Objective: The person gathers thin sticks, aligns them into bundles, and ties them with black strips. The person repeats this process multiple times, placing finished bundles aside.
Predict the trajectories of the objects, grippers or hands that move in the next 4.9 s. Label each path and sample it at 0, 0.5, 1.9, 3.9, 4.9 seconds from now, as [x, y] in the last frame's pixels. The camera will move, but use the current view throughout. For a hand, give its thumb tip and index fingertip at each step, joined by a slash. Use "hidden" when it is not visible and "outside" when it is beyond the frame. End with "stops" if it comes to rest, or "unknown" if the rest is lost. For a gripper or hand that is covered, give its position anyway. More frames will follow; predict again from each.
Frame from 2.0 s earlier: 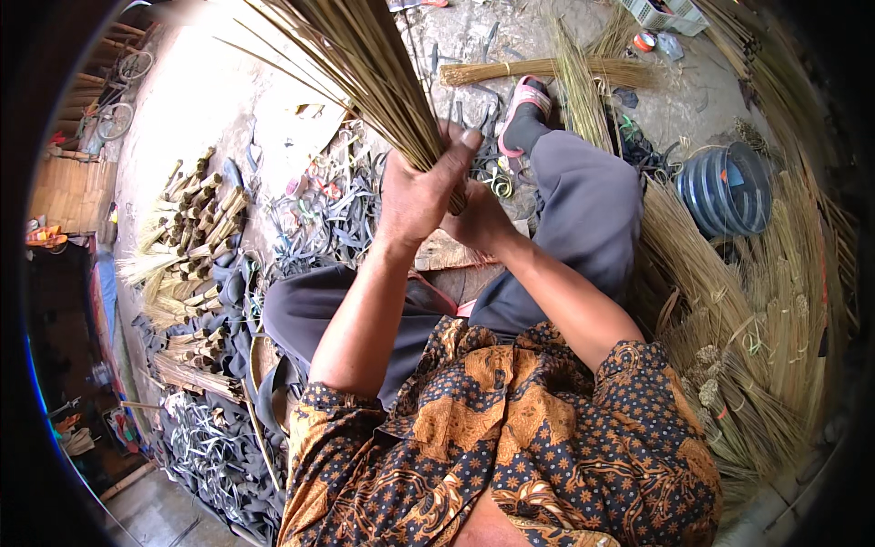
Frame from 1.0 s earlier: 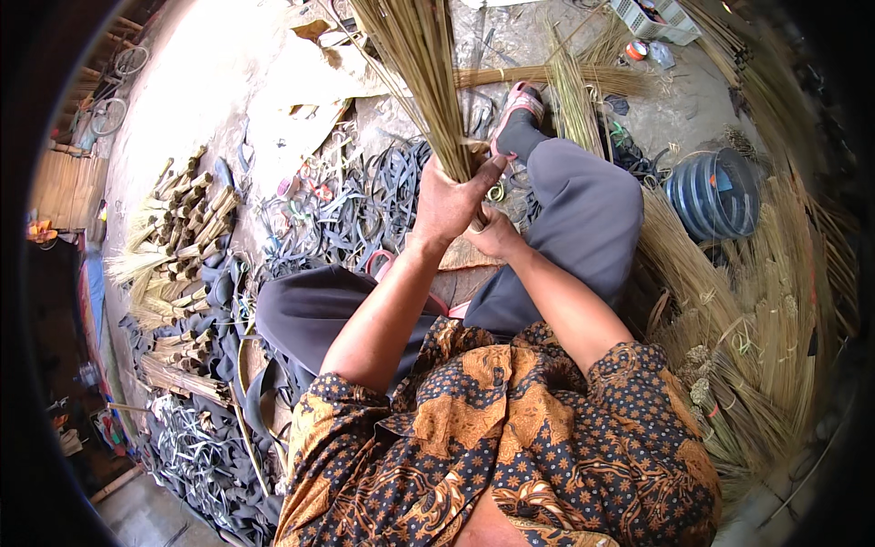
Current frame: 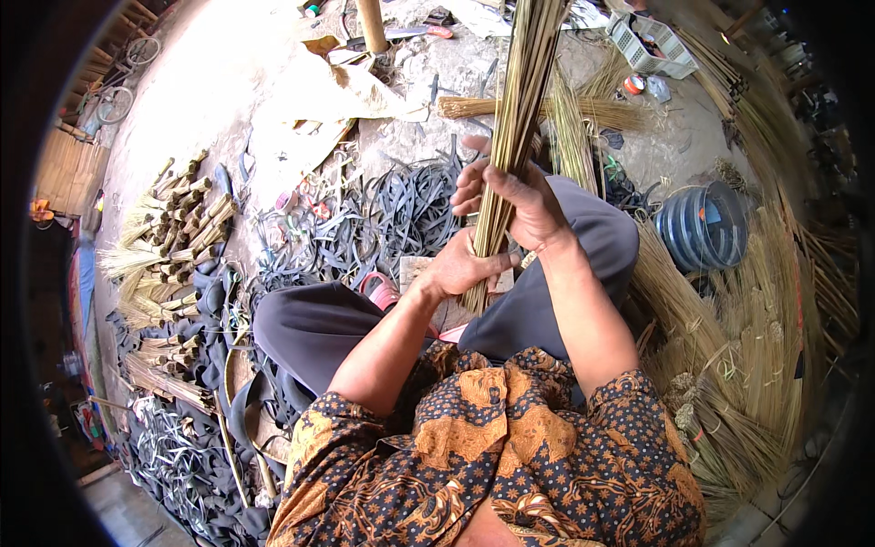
bundle of thin sticks: [521, 96] [518, 89] [295, 125] [442, 84] [431, 81]
left hand: [514, 261]/[506, 258] [524, 246]/[507, 245] [421, 144]/[413, 161] [440, 192]/[419, 207] [434, 203]/[416, 217]
right hand: [480, 172]/[462, 149] [465, 146]/[456, 141] [547, 179]/[498, 157] [635, 147]/[619, 145] [601, 251]/[608, 251]

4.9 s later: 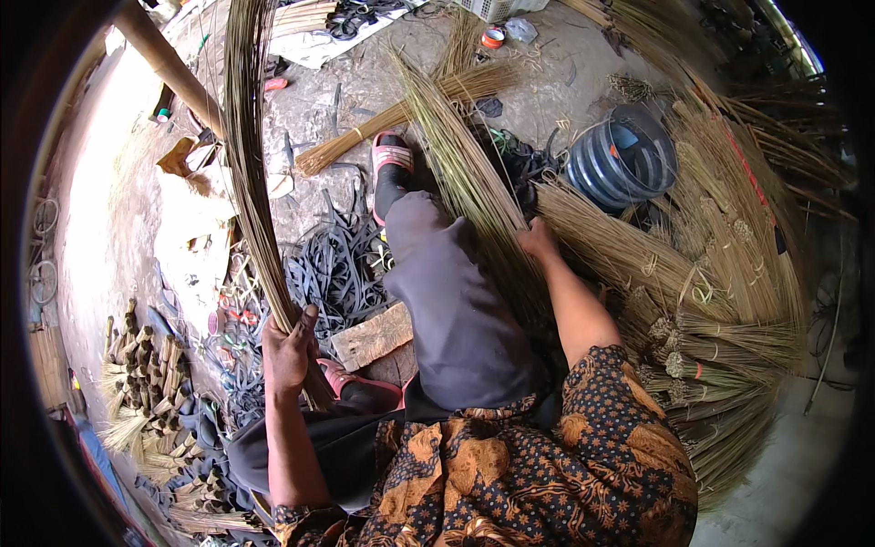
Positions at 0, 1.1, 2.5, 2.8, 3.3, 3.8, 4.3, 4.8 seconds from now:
bundle of thin sticks: [249, 185] [212, 221] [145, 332] [162, 320] [213, 233] [285, 165] [313, 157] [221, 213]
small handful of loose sticks: [509, 212] [577, 142] hidden hidden hidden hidden hidden hidden
left hand: [312, 306]/[305, 325] [297, 305]/[298, 327] [194, 309]/[207, 322] [227, 311]/[231, 315] [323, 360]/[313, 349] [361, 348]/[358, 343] [339, 315]/[321, 299] [245, 306]/[233, 300]
right hand: [520, 232]/[529, 226] [569, 166]/[553, 163] [398, 273]/[358, 274] [334, 286]/[293, 292] [228, 320]/[227, 262] [260, 276]/[253, 257] [255, 250]/[255, 237] [362, 290]/[370, 289]

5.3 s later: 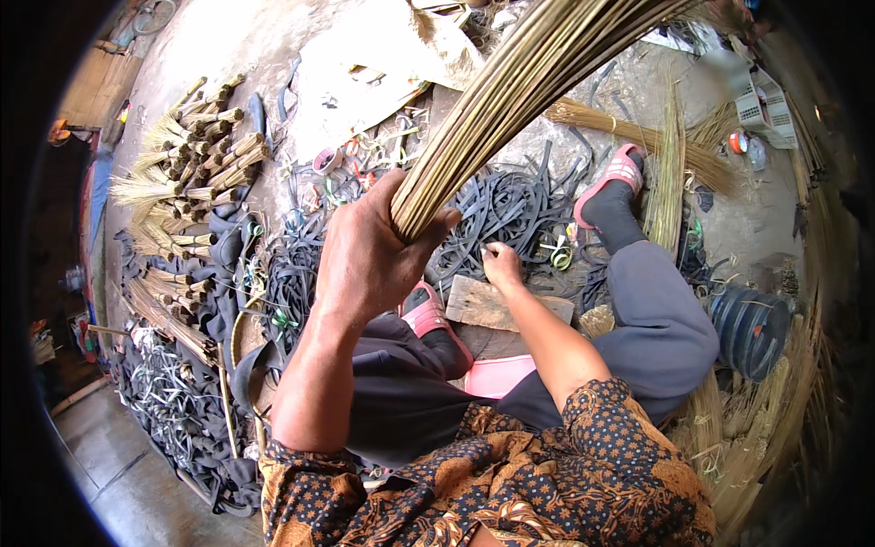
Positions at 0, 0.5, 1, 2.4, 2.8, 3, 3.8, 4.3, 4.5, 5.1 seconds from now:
bundle of thin sticks: [499, 98] [607, 131] [652, 193] [613, 174] [681, 223] [711, 339] [632, 187] [706, 237] [701, 224] [669, 163]
black rubber strip: [485, 249] [528, 265] [508, 239] [504, 259] [526, 276] [533, 349] [509, 255] [546, 275] [543, 276] [527, 272]
left hand: [453, 218]/[427, 192] [471, 220]/[448, 205] [493, 247]/[490, 198] [487, 235]/[477, 225] [516, 335]/[502, 314] [525, 416]/[532, 393] [496, 245]/[485, 218] [531, 319]/[532, 289] [545, 317]/[532, 279] [538, 271]/[511, 263]
right hand: [481, 251]/[486, 252] [529, 283]/[512, 276] [510, 251]/[492, 276] [518, 306]/[499, 303] [564, 307]/[562, 309] [552, 310]/[541, 297] [512, 300]/[501, 304] [552, 313]/[545, 279] [554, 304]/[542, 281] [573, 358]/[570, 359]

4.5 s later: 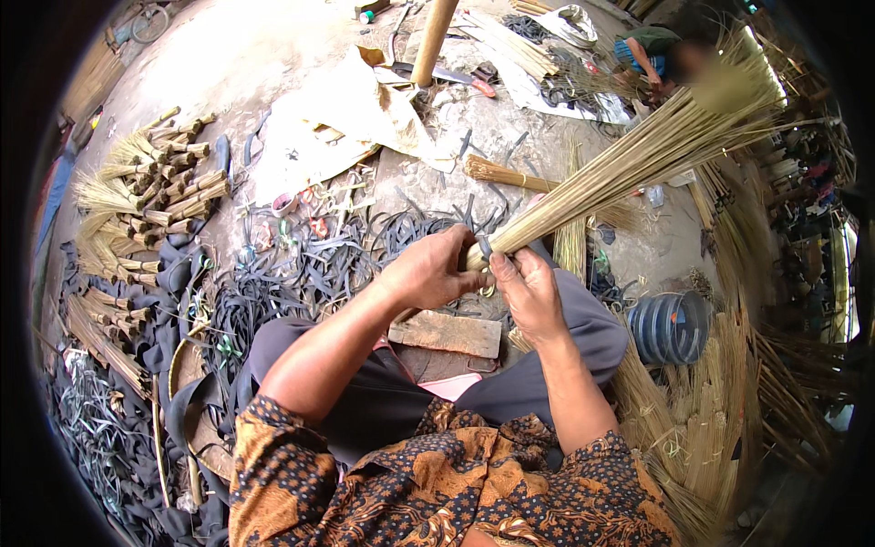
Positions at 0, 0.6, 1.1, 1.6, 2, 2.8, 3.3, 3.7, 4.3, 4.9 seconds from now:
bundle of thin sticks: [585, 191] [558, 158] [592, 201] [560, 196] [531, 141] [515, 131] [439, 116] [425, 75] [408, 171] [424, 186]
black rubber strip: [484, 248] [473, 242] [482, 247] [468, 244] [472, 223] [465, 206] [463, 254] [483, 275] hidden hidden
left hand: [489, 281]/[474, 259] [482, 233]/[460, 245] [491, 271]/[472, 253] [471, 262]/[454, 243] [486, 227]/[475, 231] [473, 223]/[470, 219] [495, 195]/[479, 200] [503, 201]/[483, 202] [468, 259]/[455, 278] [441, 307]/[433, 304]
right hand: [496, 257]/[484, 250] [516, 306]/[513, 314] [514, 266]/[515, 253] [483, 259]/[489, 253] [486, 247]/[496, 250] [503, 217]/[508, 209] [433, 322]/[439, 314] [446, 322]/[456, 312] [535, 286]/[526, 275] [507, 313]/[507, 309]

